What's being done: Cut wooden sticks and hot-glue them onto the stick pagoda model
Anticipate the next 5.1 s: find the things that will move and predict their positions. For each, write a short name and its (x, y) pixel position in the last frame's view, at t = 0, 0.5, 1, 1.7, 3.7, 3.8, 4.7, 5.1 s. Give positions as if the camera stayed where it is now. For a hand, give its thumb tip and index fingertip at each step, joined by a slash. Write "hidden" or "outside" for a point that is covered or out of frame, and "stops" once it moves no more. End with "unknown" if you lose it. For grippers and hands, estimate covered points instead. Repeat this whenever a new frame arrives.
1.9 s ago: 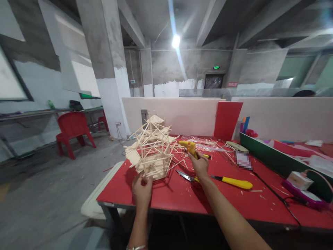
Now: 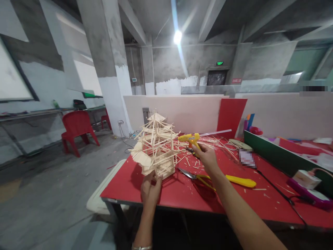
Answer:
wooden stick pagoda model: (156, 153) (160, 156) (159, 154) (160, 152) hidden hidden (161, 148) (163, 148)
yellow hot glue gun: (192, 140) (195, 147) (185, 143) (183, 146) hidden hidden (198, 177) (171, 187)
left hand: (159, 176)/(156, 171) (157, 176)/(157, 172) (150, 179)/(149, 176) (154, 175)/(154, 172) unknown
right hand: (193, 146)/(192, 144) (196, 150)/(197, 154) (186, 146)/(188, 148) (183, 146)/(182, 148) unknown

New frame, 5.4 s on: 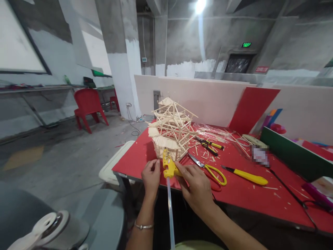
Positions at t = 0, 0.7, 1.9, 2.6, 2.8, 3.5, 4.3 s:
yellow hot glue gun: (170, 167) (172, 169) (173, 169) (174, 171) (170, 171) (159, 172) (166, 166)
left hand: (158, 161)/(160, 162) (159, 162)/(161, 163) (156, 161)/(158, 159) (155, 160)/(158, 159) (155, 161)/(157, 159) (154, 161)/(158, 160) (160, 157)/(159, 148)
right hand: (180, 176)/(174, 162) (182, 178)/(178, 165) (183, 177)/(178, 166) (183, 178)/(179, 168) (180, 179)/(176, 168) (170, 177)/(164, 168) (171, 171)/(168, 163)

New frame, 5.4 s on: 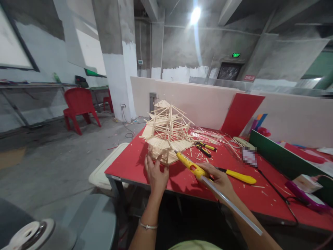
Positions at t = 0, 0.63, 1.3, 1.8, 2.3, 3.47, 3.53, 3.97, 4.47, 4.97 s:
yellow hot glue gun: (194, 167) (186, 168) (188, 167) (185, 168) (175, 171) (182, 169) (180, 169) (172, 170) (168, 168) (168, 142)
right hand: (199, 176)/(196, 166) (193, 176)/(192, 167) (192, 175)/(193, 166) (191, 177)/(190, 167) (183, 178)/(181, 168) (189, 177)/(188, 166) (188, 176)/(186, 166) (180, 178)/(179, 167) (176, 176)/(175, 165) (174, 151)/(174, 146)

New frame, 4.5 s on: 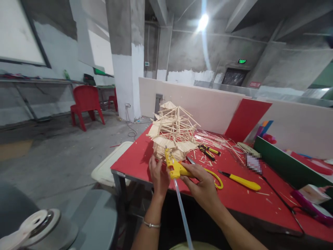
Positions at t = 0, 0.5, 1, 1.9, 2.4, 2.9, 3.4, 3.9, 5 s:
wooden stick pagoda model: (173, 135) (171, 136) (170, 138) (170, 138) (171, 139) (170, 139) stops
yellow hot glue gun: (174, 167) (175, 141) (170, 133) (167, 138) (167, 140) (162, 134) (157, 131) stops
right hand: (182, 176)/(181, 164) (182, 150)/(181, 145) (175, 137)/(177, 131) (175, 141)/(176, 136) (176, 142)/(176, 137) (169, 138)/(169, 133) (163, 135)/(165, 130) stops

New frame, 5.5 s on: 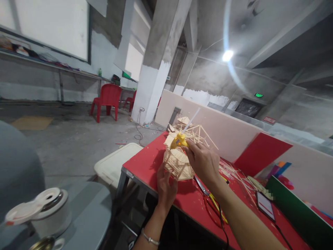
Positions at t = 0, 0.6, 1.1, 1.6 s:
left hand: (173, 176)/(175, 170) (167, 163)/(167, 159) stops

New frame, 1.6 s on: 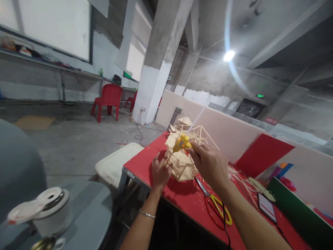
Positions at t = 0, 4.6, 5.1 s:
yellow hot glue gun: (183, 143) (202, 163) (203, 165)
left hand: (170, 164)/(169, 158) (174, 167)/(174, 163) (174, 165)/(174, 161)
right hand: (190, 149)/(191, 143) (212, 172)/(212, 164) (213, 175)/(213, 165)

